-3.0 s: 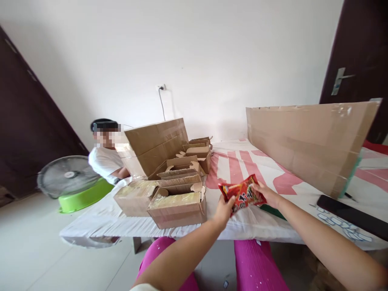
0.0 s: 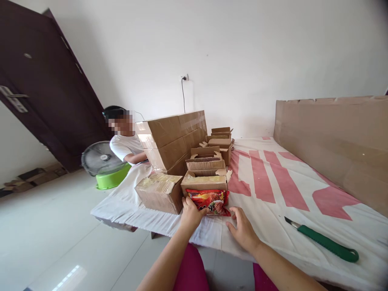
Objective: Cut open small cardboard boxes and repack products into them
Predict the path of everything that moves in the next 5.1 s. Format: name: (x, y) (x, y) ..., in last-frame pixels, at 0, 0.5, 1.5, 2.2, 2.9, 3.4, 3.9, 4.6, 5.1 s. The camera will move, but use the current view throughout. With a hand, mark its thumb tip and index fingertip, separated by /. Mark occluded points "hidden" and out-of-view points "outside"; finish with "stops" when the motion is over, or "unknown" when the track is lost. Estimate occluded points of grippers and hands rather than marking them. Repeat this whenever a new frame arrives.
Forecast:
red snack packet: (208, 201) (209, 194) (209, 195) (205, 190) (200, 185) stops
open small cardboard box with yellow-taped flap: (205, 181) (207, 175) (207, 176) (206, 173) (201, 170) stops
small cardboard box with wrinkled yellow tape: (159, 192) (159, 192) (159, 192) (159, 192) (152, 192) (159, 206) (226, 228) (234, 227) (230, 229)
green utility knife: (324, 241) (324, 241) (324, 241) (324, 241) (324, 241) (324, 241) (324, 241) (326, 240) (282, 192)
left hand: (206, 208)/(190, 196) (207, 201)/(191, 191) (211, 206)/(208, 201) (210, 204)/(205, 194) (184, 190)/(176, 178) (156, 212)/(163, 204) (234, 238)/(241, 224) (213, 211)/(211, 211) unknown
right hand: (230, 223)/(229, 211) (230, 222)/(229, 215) (230, 224)/(228, 222) (230, 225)/(228, 224) (230, 224)/(229, 225) (230, 225)/(228, 226) (260, 212)/(254, 203) (304, 232)/(302, 223) (283, 195)/(277, 181)

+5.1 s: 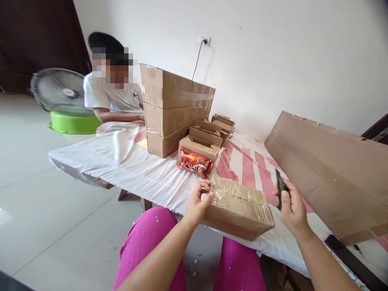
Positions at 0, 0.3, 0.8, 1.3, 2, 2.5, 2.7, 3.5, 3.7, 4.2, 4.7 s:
small cardboard box with wrinkled yellow tape: (237, 209) (237, 209) (236, 211) (237, 210) (240, 212) (251, 227) (251, 228) (251, 221) (249, 214) (247, 206) (248, 208)
green utility knife: (281, 190) (237, 189) (241, 193) (240, 192) (238, 191) (248, 201) (246, 200) (309, 232) (306, 224) (283, 230) (297, 241)
right hand: (282, 193)/(279, 180) (238, 189)/(225, 182) (239, 192)/(227, 190) unknown

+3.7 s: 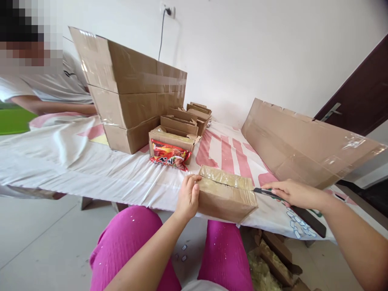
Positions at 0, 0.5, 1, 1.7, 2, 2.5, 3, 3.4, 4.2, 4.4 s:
green utility knife: (273, 194) (257, 203) (265, 209) stops
small white and blue label: hidden hidden hidden (196, 186) (192, 187) (238, 232) (287, 213) (297, 226) hidden hidden
left hand: (197, 185)/(202, 179) (202, 190)/(199, 175) (204, 191)/(198, 175) (196, 190)/(195, 182) (191, 187)/(194, 185) (224, 231)/(232, 234) (225, 226)/(231, 229) (223, 222)/(230, 225) (201, 195)/(208, 194) (203, 195)/(207, 194)
right hand: (270, 191)/(261, 190) (252, 197)/(249, 196) (249, 188)/(251, 184) (247, 206)/(249, 206) (244, 207)/(248, 205) (246, 237)/(235, 234) (283, 210)/(282, 217) (299, 224)/(303, 229) (270, 192)/(269, 190) (254, 188)/(256, 182)

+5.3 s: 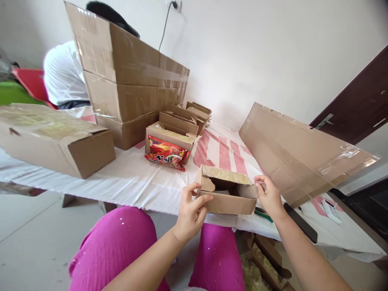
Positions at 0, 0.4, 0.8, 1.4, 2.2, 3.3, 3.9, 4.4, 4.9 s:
small cardboard box with wrinkled yellow tape: (227, 192) (225, 191) (224, 191) (224, 189) (230, 195) (240, 203) (207, 194) (156, 201) (201, 187)
small green and white carton: hidden hidden hidden hidden (225, 199) (227, 194) (244, 188) (222, 199) (222, 199)
left hand: (200, 203)/(211, 198) (200, 202)/(210, 199) (199, 202)/(210, 199) (202, 200)/(207, 194) (213, 223)/(202, 176) (219, 229)/(210, 181) (167, 182)/(181, 177) (186, 170)/(194, 167) (163, 189)/(175, 178)
right hand: (257, 184)/(254, 179) (234, 198)/(230, 191) (224, 200)/(226, 185) (228, 202)/(228, 170) (238, 202)/(236, 191) (233, 205)/(225, 183) (239, 196)/(244, 185) (224, 205)/(226, 193) (227, 204)/(226, 196)

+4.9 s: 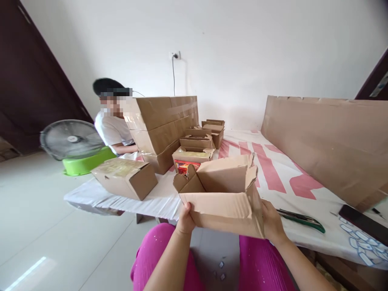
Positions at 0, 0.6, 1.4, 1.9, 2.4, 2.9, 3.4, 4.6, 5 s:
open small cardboard box with yellow-taped flap: (193, 156) (193, 156) (193, 156) (193, 156) (193, 156) (193, 156) (193, 156) (197, 150) (199, 146)
small cardboard box with wrinkled yellow tape: (221, 196) (184, 182) (186, 181) (186, 181) (186, 181) (186, 181) (186, 181) (192, 168) (194, 162)
small green and white carton: (249, 207) (249, 207) (252, 209) (246, 171) (247, 178) (226, 218) (177, 207) (188, 192) (190, 184)
open small cardboard box with raised flaps: (197, 139) (197, 139) (197, 139) (197, 139) (197, 139) (197, 139) (197, 139) (202, 135) (203, 134)
left hand: (186, 202)/(197, 191) (166, 187)/(154, 172) (238, 214)/(236, 190) (241, 175)/(237, 163) (242, 185)/(239, 175) (210, 229)/(219, 209) (164, 216)/(168, 199) (181, 197)/(177, 176) (184, 189)/(180, 168)
right hand: (255, 211)/(252, 202) (250, 211)/(251, 200) (258, 215)/(262, 201) (254, 177)/(252, 167) (255, 182)/(250, 173) (238, 222)/(232, 208) (208, 208)/(204, 204) (211, 206)/(208, 206) (211, 206)/(208, 207)

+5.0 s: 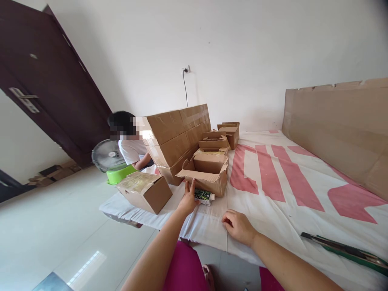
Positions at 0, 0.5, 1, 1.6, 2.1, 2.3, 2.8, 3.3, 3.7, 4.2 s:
open small cardboard box with yellow-taped flap: (211, 155) (212, 152) (213, 148) stops
small cardboard box with wrinkled yellow tape: (205, 174) (207, 169) (209, 164) stops
green utility knife: (348, 251) (348, 251) (348, 251) (348, 251) (348, 251) (348, 251) (348, 251) (345, 228) (270, 186) (248, 197)
small green and white carton: (204, 196) (206, 188) (208, 181) (206, 178) stops
small cardboard box with smooth taped seam: (145, 192) (145, 192) (145, 192) (145, 192) (172, 198) (182, 201) (270, 219) stops
left hand: (197, 202)/(193, 179) (200, 193)/(196, 172) (204, 185)/(198, 172) (181, 182)/(179, 170) unknown
right hand: (226, 224)/(222, 225) (226, 225)/(223, 225) (226, 224)/(223, 225) (225, 222)/(224, 225) (225, 222)/(225, 225) (222, 216)/(223, 210) (296, 214)/(290, 211) (330, 226)/(329, 219) (265, 186)/(261, 183) (246, 198)/(241, 197)

